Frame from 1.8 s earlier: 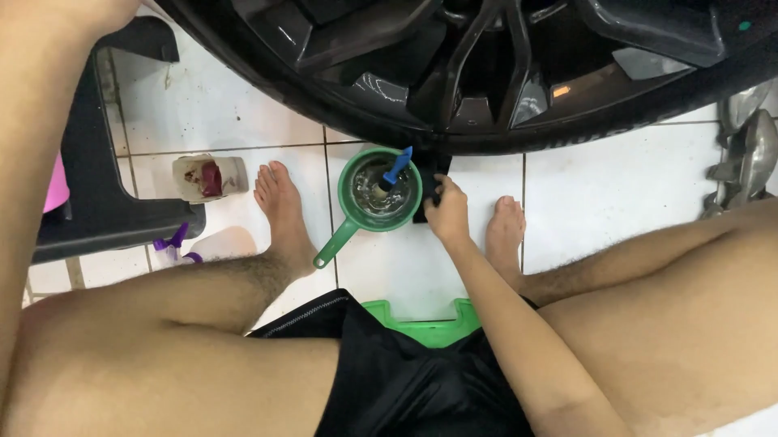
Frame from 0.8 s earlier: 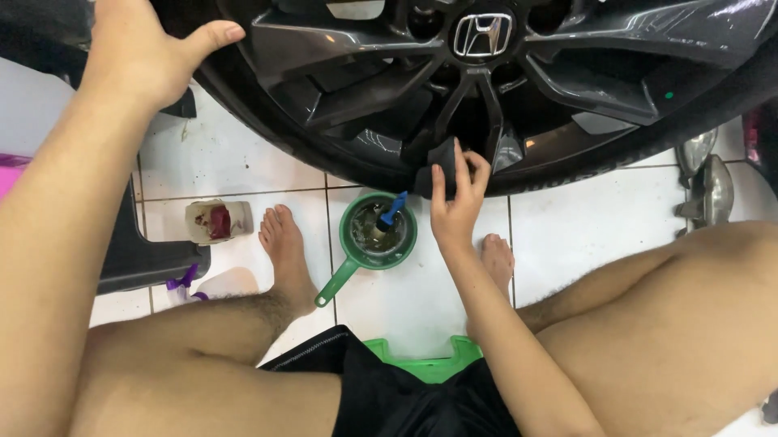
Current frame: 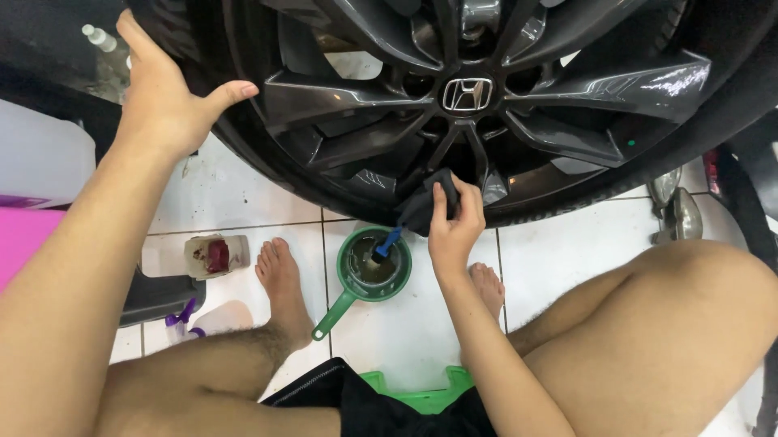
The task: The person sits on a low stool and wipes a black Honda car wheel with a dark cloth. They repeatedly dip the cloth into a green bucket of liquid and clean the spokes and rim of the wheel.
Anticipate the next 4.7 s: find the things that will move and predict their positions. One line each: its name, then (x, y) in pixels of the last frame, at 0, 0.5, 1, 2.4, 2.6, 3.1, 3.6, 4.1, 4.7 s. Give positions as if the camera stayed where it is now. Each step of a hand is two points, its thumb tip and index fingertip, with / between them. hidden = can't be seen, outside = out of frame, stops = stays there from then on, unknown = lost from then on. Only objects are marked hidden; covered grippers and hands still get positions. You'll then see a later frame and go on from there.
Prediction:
dark cloth: (427, 203) (420, 200) (426, 170) (470, 195) (459, 179) (481, 174) (480, 184) (487, 188) (490, 185)
right hand: (440, 189)/(447, 180) (430, 187)/(443, 181) (443, 142)/(456, 147) (487, 154)/(495, 152) (475, 149)/(484, 142) (490, 161)/(494, 151) (490, 172)/(495, 159) (495, 170)/(498, 160) (500, 171)/(505, 161)

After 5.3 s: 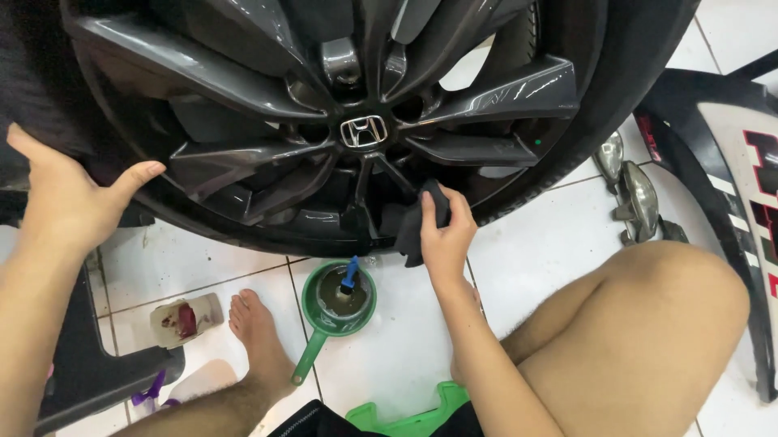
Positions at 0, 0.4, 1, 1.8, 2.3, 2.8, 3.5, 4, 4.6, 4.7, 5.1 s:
dark cloth: (418, 222) (424, 228) (417, 208) (426, 226) (441, 229) (441, 224) (449, 222) (448, 217) (444, 215) (449, 216) (450, 215)
left hand: (154, 161)/(29, 117) (153, 162)/(25, 117) (150, 162)/(60, 142) (153, 159)/(116, 178) (150, 156)/(94, 138) (158, 156)/(89, 184) (157, 164)/(79, 196) (153, 165)/(85, 197) (150, 163)/(90, 173) (149, 160)/(92, 171) (152, 158)/(68, 146)
right hand: (428, 193)/(431, 186) (438, 204)/(439, 200) (428, 191)/(427, 183) (433, 226)/(431, 209) (456, 213)/(458, 204) (460, 201)/(462, 191) (452, 219)/(456, 194) (462, 200)/(461, 177) (455, 200)/(458, 178) (462, 196)/(464, 176) (462, 195)/(465, 181)

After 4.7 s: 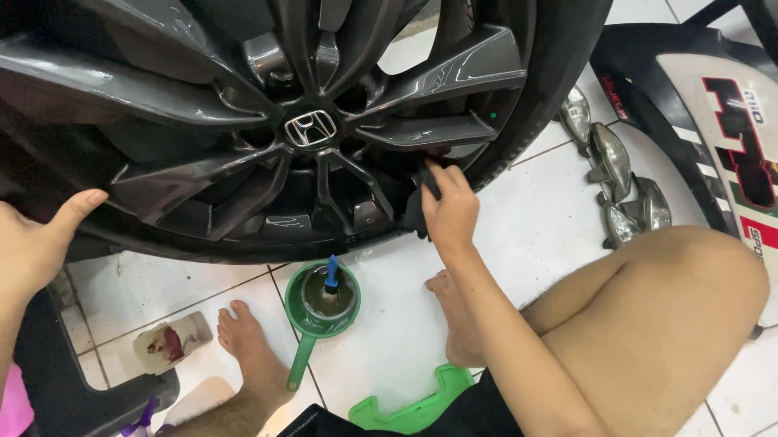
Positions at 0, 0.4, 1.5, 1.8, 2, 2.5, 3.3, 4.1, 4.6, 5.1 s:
dark cloth: (418, 203) (419, 202) (355, 244) (355, 238) (359, 237) (359, 249) (357, 234) (359, 244) (354, 251) (347, 241)
left hand: (96, 186)/(36, 207) (97, 185)/(3, 184) (104, 185)/outside (106, 187)/outside (104, 186)/outside (104, 184)/outside (107, 188)/outside (104, 187)/outside (104, 186)/outside (105, 184)/outside
right hand: (428, 180)/(427, 160) (427, 180)/(429, 165) (361, 235)/(360, 214) (363, 226)/(361, 206) (366, 222)/(366, 203) (362, 231)/(358, 212) (364, 215)/(364, 197) (364, 224)/(363, 206) (355, 236)/(357, 223) (350, 220)/(355, 214)

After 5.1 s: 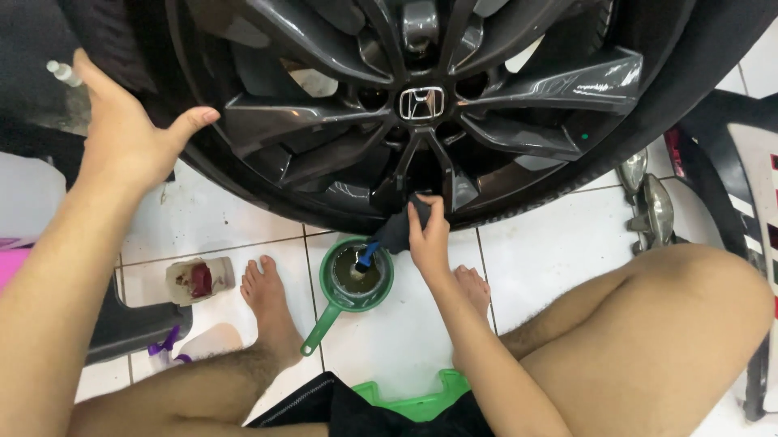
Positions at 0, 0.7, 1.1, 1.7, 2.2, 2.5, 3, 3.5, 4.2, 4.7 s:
dark cloth: (402, 225) (399, 201) (405, 190) (406, 201) (409, 205) (407, 214) (397, 225) (389, 223) (387, 203) (390, 196)
green dipper bucket with blue brush: (356, 276) (356, 276) (356, 276) (356, 276) (356, 276) (356, 276) (356, 276) (356, 276) (357, 276) (331, 284)
left hand: (211, 111)/(73, 49) (212, 108)/(85, 45) (212, 108)/(82, 45) (214, 108)/(87, 47) (215, 104)/(85, 44) (214, 105)/(83, 44) (208, 108)/(79, 48) (291, 234)/(246, 224) (353, 329)/(323, 327) (337, 332)/(312, 348)
right hand: (411, 205)/(415, 200) (403, 194)/(398, 180) (407, 179)/(405, 168) (409, 209)/(397, 191) (411, 211)/(398, 196) (407, 231)/(391, 209) (400, 229)/(388, 211) (386, 213)/(379, 207) (386, 196)/(380, 185) (386, 191)/(382, 176)

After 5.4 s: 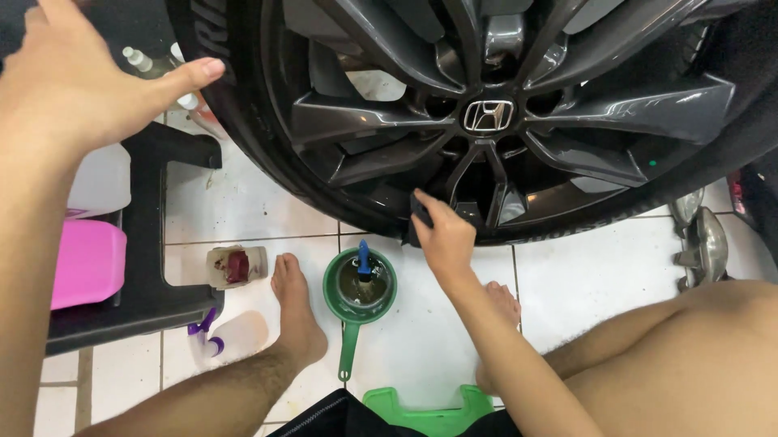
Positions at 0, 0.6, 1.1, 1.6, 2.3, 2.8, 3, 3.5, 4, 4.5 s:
dark cloth: (419, 217) (387, 209) (388, 217) (373, 213) (391, 228) (390, 227) (382, 208) (379, 212) (379, 216) (392, 217)
left hand: (208, 60)/(82, 25) (289, 93)/(156, 0) (289, 94)/outside (289, 93)/(159, 4) (292, 92)/outside (290, 95)/outside (292, 94)/outside (290, 93)/outside (291, 94)/(159, 2) (293, 92)/(176, 4)
right hand: (417, 213)/(419, 190) (388, 216)/(387, 195) (397, 229)/(390, 198) (383, 200)/(385, 189) (400, 211)/(400, 194) (397, 209)/(399, 193) (393, 197)/(393, 182) (390, 199)/(390, 184) (388, 212)/(388, 189) (397, 213)/(398, 186)

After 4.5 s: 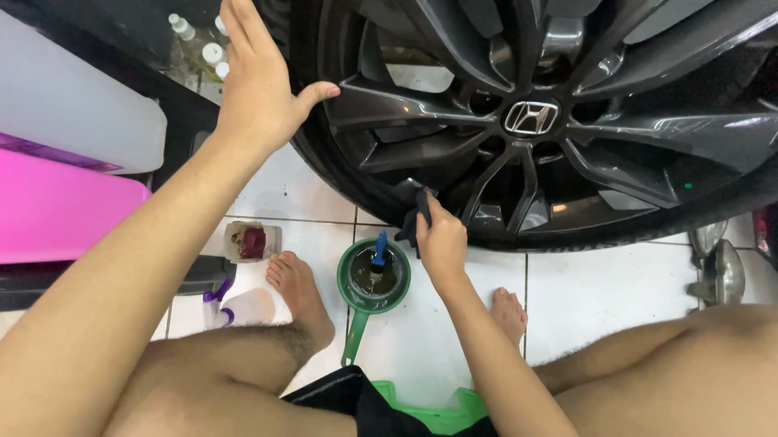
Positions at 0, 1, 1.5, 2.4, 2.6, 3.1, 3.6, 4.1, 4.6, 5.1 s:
dark cloth: (415, 218) (382, 209) (374, 210) (392, 204) (399, 204) (411, 212) (397, 206) (447, 251) (459, 225) (520, 181)
left hand: (340, 85)/outside (339, 89)/outside (339, 90)/outside (339, 92)/outside (342, 91)/outside (340, 90)/outside (339, 91)/outside (337, 94)/(248, 4) (340, 90)/outside (340, 93)/outside
right hand: (421, 216)/(424, 188) (389, 208)/(388, 190) (376, 209)/(373, 192) (401, 196)/(402, 184) (407, 197)/(406, 182) (421, 204)/(420, 188) (417, 183)/(413, 186) (446, 251)/(449, 231) (458, 224)/(457, 199) (510, 187)/(510, 165)

